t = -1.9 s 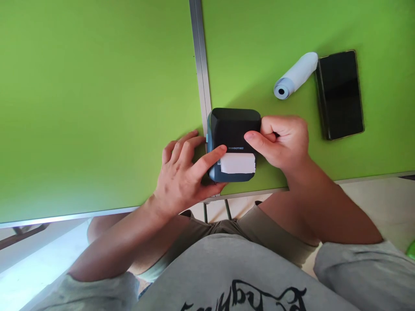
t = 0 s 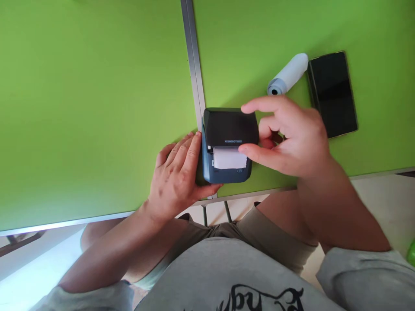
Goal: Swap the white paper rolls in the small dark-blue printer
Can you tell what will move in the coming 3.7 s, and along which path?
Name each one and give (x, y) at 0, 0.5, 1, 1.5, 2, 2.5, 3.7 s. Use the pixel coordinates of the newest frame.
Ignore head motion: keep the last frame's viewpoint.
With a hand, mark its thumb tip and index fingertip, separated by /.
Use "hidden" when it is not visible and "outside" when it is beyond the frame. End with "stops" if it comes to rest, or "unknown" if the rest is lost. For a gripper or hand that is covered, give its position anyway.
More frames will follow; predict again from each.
small dark-blue printer with hinged lid: (229, 145) (227, 138) stops
thin white paper roll with wide black core: (230, 158) (230, 158) (227, 146) (323, 86) (277, 107) (266, 108) (266, 108)
thick white paper roll with narrow core: (287, 76) (287, 76) (287, 76) (287, 76) (287, 76) (287, 76) (340, 60)
right hand: (238, 147)/(238, 118) (243, 113)/(268, 123) (230, 135)/(225, 134) (294, 98)/(304, 90) (256, 114)/(265, 110) (282, 110)/(277, 92) (306, 81)/(340, 34)

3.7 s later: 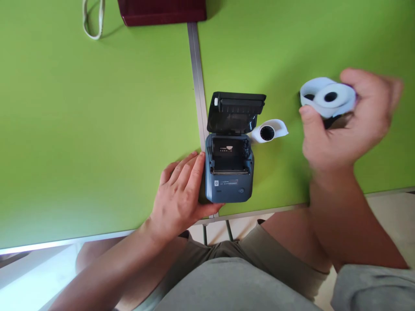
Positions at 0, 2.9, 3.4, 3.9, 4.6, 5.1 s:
thick white paper roll with narrow core: (327, 98) (236, 250) (224, 250) (234, 244) (242, 247) (223, 216)
left hand: (225, 201)/(206, 153) outside/(237, 211) unknown

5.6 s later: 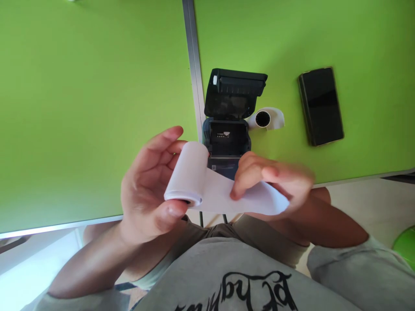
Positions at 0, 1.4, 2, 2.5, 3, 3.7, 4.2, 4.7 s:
thick white paper roll with narrow core: (188, 175) (218, 176) (220, 200) (234, 196) (252, 181) (235, 205) (240, 198) (239, 214)
left hand: (182, 225)/(189, 136) (223, 223)/(211, 171) (224, 214)/(230, 178) (206, 215)/(237, 218) unknown

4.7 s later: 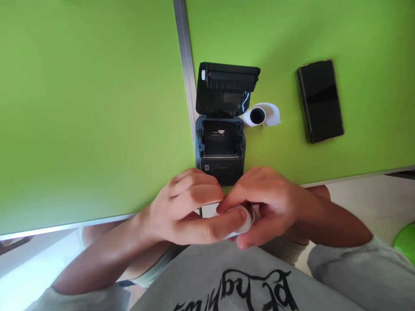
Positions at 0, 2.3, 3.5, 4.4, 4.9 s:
small dark-blue printer with hinged lid: (221, 135) (221, 135) (216, 134) (214, 137) (214, 141)
thick white paper roll with narrow core: (232, 218) (255, 161) (219, 154) (230, 148) (230, 144)
left hand: (229, 219)/(231, 217) (192, 165)/(181, 118) (219, 177)/(198, 120) (212, 174)/(201, 119) (217, 178)/(196, 119)
right hand: (229, 251)/(223, 218) (242, 179)/(226, 146) (230, 166)/(208, 147) (233, 163)/(219, 141) (231, 157)/(220, 137)

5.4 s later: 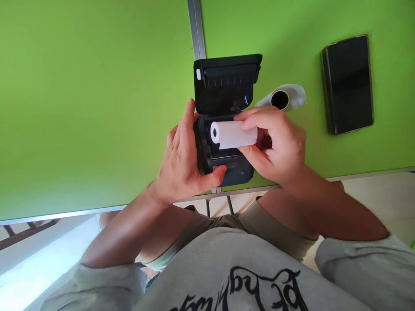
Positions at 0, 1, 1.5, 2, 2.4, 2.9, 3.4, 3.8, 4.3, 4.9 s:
small dark-blue printer with hinged lid: (226, 130) (224, 130) (225, 133) (228, 145) stops
thick white paper roll with narrow core: (233, 134) (228, 151) (230, 154) (232, 167) stops
left hand: (229, 170)/(196, 96) (231, 169)/(197, 95) (231, 172)/(194, 97) (230, 171)/(216, 106) (225, 166)/(231, 125) (218, 152)/(213, 102) (222, 153)/(212, 110) (222, 177)/(204, 111) (232, 192)/(200, 125) (230, 190)/(202, 125)
right hand: (238, 139)/(234, 133) (248, 159)/(245, 160) (250, 134)/(261, 95) (252, 140)/(271, 156) (236, 142)/(274, 155) (236, 144)/(276, 155) (233, 146)/(273, 154) (240, 142)/(257, 145) (241, 142)/(234, 115) (241, 140)/(238, 110)

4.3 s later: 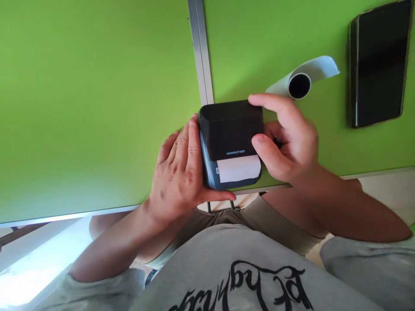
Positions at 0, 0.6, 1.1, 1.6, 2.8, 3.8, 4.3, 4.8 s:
small dark-blue printer with hinged lid: (231, 143) (232, 142) (231, 140) (232, 141) (231, 130) stops
thick white paper roll with narrow core: (239, 168) (239, 168) (239, 168) (239, 168) (239, 168) (328, 84) outside (338, 34)
left hand: (236, 194)/(200, 118) (235, 192)/(202, 118) (237, 192)/(199, 122) (233, 185)/(206, 127) (238, 186)/(204, 126) stops
right hand: (250, 138)/(242, 105) (249, 136)/(247, 99) (249, 141)/(253, 105) (249, 137)/(255, 99) (269, 83)/(286, 112) unknown

